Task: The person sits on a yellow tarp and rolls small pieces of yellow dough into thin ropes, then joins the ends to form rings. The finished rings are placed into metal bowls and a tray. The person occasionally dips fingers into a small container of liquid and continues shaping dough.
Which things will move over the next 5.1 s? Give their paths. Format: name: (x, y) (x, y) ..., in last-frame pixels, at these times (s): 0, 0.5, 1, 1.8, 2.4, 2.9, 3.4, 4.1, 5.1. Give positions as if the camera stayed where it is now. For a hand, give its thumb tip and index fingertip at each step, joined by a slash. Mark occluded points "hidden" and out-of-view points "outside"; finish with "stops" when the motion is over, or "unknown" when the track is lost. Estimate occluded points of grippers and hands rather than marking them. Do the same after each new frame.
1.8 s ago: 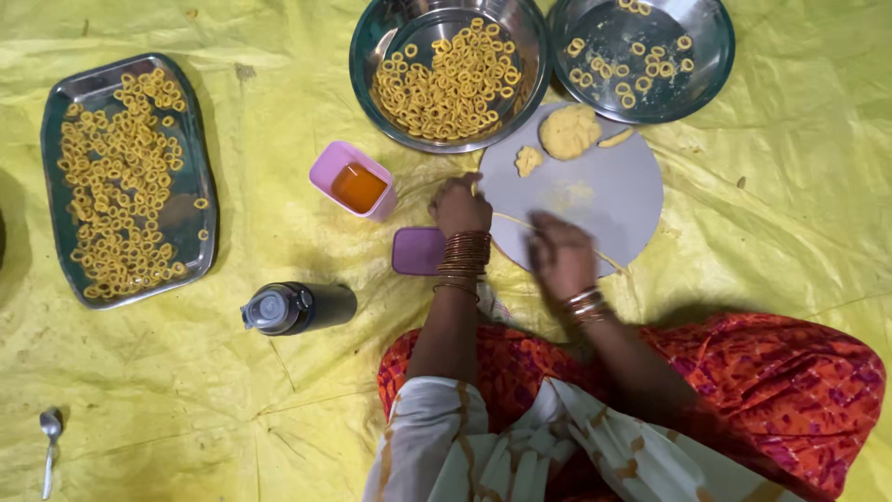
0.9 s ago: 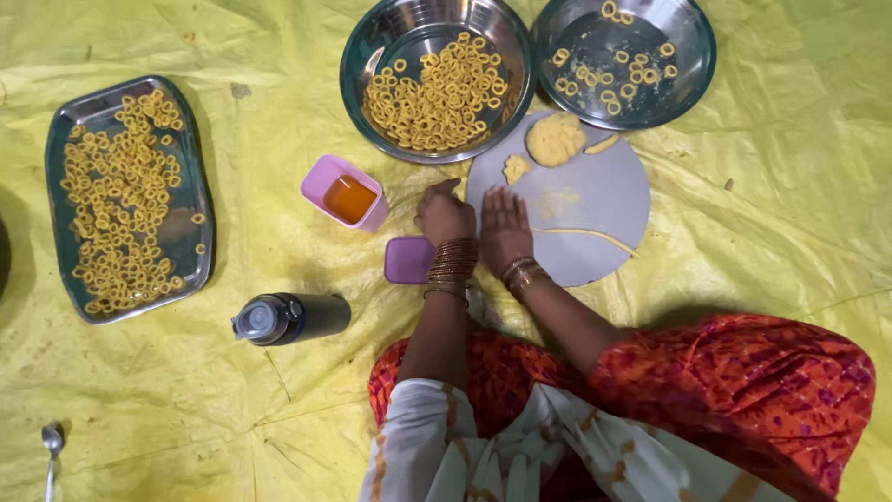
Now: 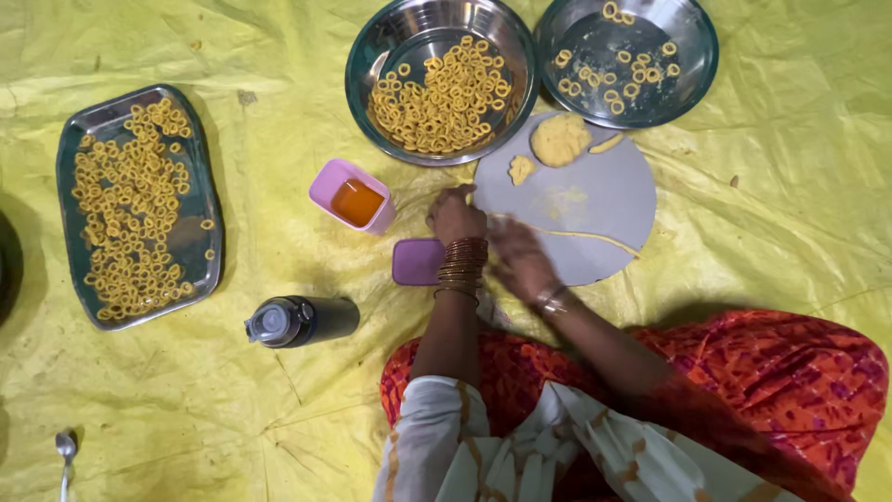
thin yellow dough rope: (555, 233) (547, 233) (583, 220) (591, 219) (590, 219) (601, 219) (571, 223) (563, 214) (555, 225)
small yellow dough ring: hidden hidden hidden hidden hidden (542, 217) (636, 91) hidden hidden
left hand: (472, 205)/(474, 188) (476, 218)/(477, 211) (512, 217)/(517, 207) (536, 208)/(531, 190) (539, 221)/(536, 193) (529, 217)/(523, 184) (516, 200)/(514, 188) (524, 223)/(526, 220) (531, 212)/(530, 194)
right hand: (494, 265)/(493, 235) (611, 220)/(609, 219) (522, 248)/(527, 219) (540, 228)/(538, 217) (550, 224)/(546, 216) (546, 218)/(535, 210) (629, 113)/(622, 103) (551, 217)/(545, 214) (544, 226)/(542, 215)

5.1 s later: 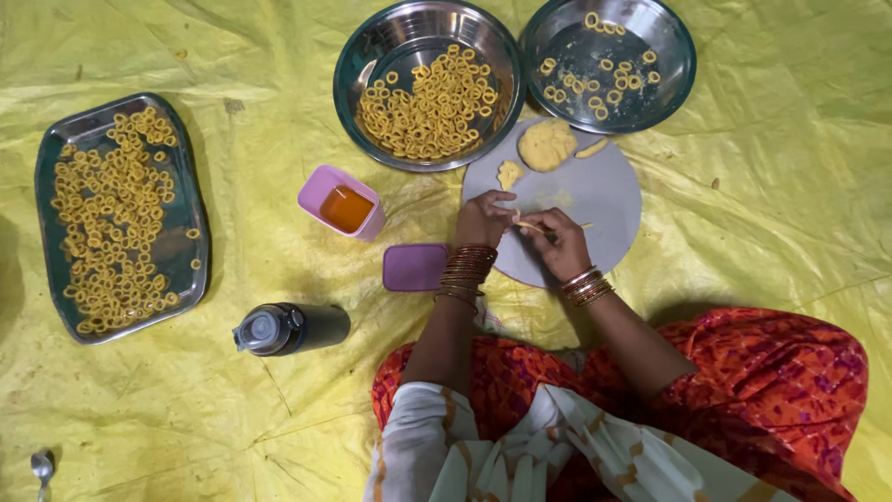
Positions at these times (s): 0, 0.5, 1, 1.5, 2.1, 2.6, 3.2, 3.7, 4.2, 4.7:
thin yellow dough rope: (538, 229) (538, 229) (532, 227) (546, 232) (526, 229) (535, 235) (550, 209) (551, 215) (546, 215) (556, 212)
left hand: (515, 217)/(514, 199) (517, 226)/(518, 198) (513, 222)/(505, 198) (515, 217)/(516, 197) (506, 216)/(509, 202) (499, 239)/(511, 223) (487, 237)/(482, 227) (486, 244)/(482, 214) (488, 247)/(477, 208) (495, 253)/(480, 210)
right hand: (528, 230)/(525, 219) (529, 231)/(530, 220) (550, 216)/(546, 201) (534, 221)/(524, 219) (543, 223)/(544, 209) (570, 237)/(561, 228) (506, 241)/(537, 192) (500, 245)/(537, 198) (527, 230)/(564, 189) (538, 215)/(579, 175)

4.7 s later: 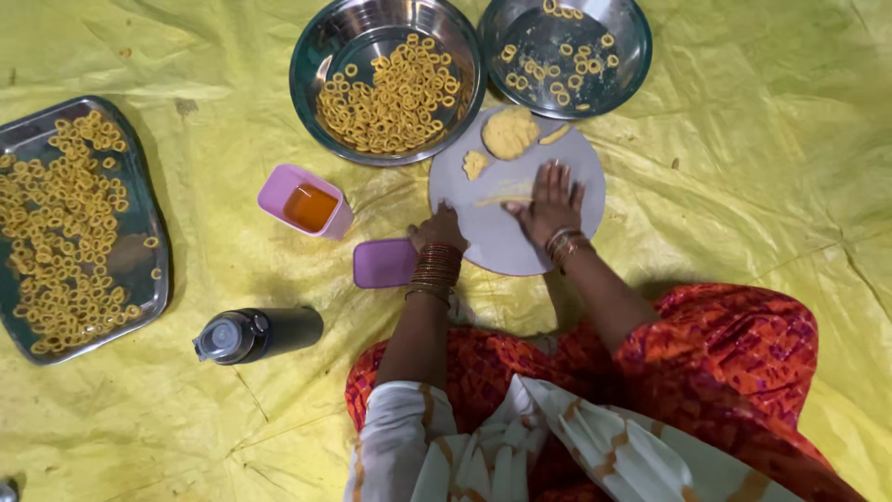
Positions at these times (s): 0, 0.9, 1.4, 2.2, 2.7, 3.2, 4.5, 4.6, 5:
thin yellow dough rope: (521, 199) (518, 219) (517, 217) (519, 211) (524, 214) (527, 205) (523, 199) (527, 197) (530, 226)
right hand: (504, 204)/(542, 162) (513, 253)/(550, 211) (515, 255)/(554, 213) (521, 250)/(557, 208) (524, 278)/(554, 234) (533, 237)/(577, 199) (503, 215)/(538, 172) (500, 213)/(538, 170) (499, 265)/(526, 214)

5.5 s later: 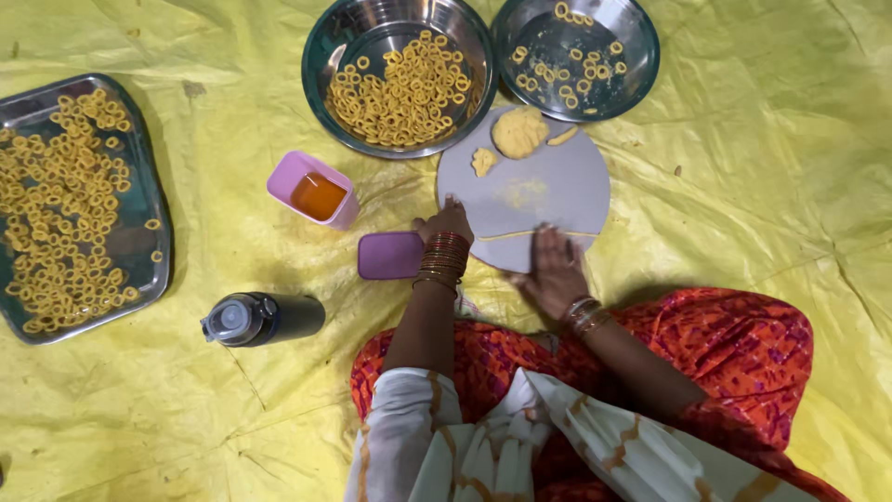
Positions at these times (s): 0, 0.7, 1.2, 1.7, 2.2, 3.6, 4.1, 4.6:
thin yellow dough rope: (538, 231) (541, 215) (545, 197) (537, 217) (544, 228) (517, 219) (514, 224) (510, 224)
left hand: (456, 223)/(454, 199) (471, 232)/(456, 197) (458, 224)/(457, 199) (456, 217)/(456, 197) (487, 241)/(481, 223) (500, 218)/(504, 194) (494, 219)/(502, 201) (504, 222)/(503, 209)
right hand: (508, 274)/(542, 229) (522, 229)/(559, 190) (481, 227)/(516, 182) (473, 260)/(486, 206) (509, 253)/(505, 222) (509, 227)/(512, 223) (511, 225)/(513, 220) (519, 219)/(514, 213)

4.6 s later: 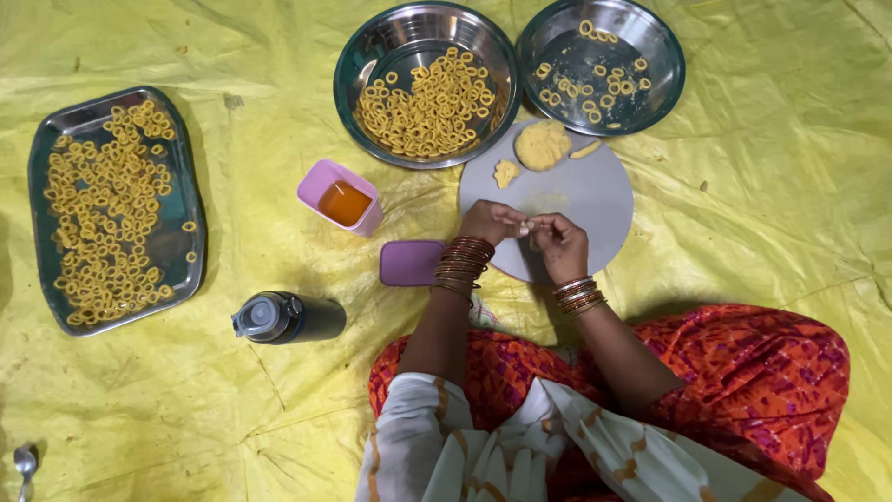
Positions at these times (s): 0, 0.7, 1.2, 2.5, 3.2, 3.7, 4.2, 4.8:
left hand: (524, 232)/(523, 220) (516, 221)/(519, 213) (516, 215)/(517, 206) (515, 224)/(523, 218) (522, 215)/(524, 208) (523, 228)/(521, 220) (515, 221)/(514, 214) (522, 217)/(523, 215)

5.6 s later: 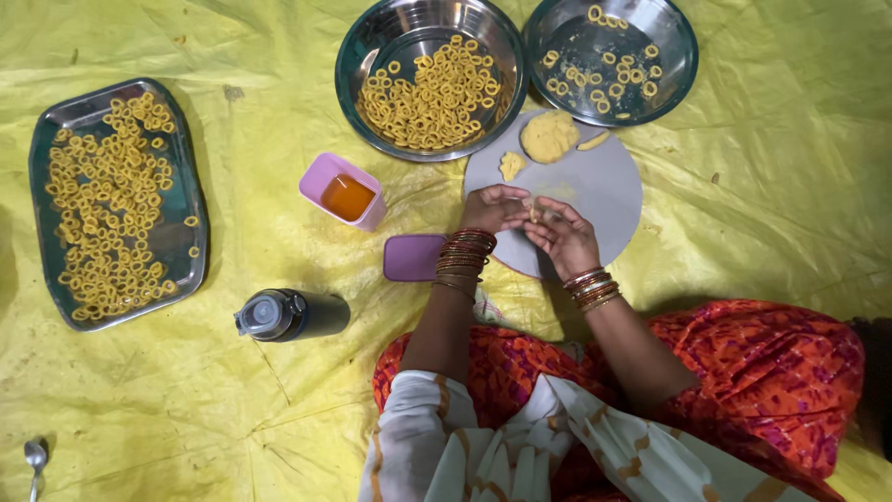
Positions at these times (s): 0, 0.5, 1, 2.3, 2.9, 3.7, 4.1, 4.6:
small yellow dough ring: (534, 212) (532, 199) (535, 193) hidden hidden hidden hidden hidden
left hand: (524, 204)/(524, 197) (523, 202)/(525, 191) (526, 195)/(528, 189) (517, 207)/(519, 195) (526, 223)/(530, 218) (532, 214)/(538, 205) (535, 225)/(540, 209) (527, 219)/(539, 207)
right hand: (548, 216)/(542, 204) (543, 210)/(541, 204) (537, 204)/(540, 199) (548, 222)/(551, 214) (555, 220)/(549, 216) (544, 228)/(541, 219) (549, 227)/(547, 217) (559, 230)/(555, 213)

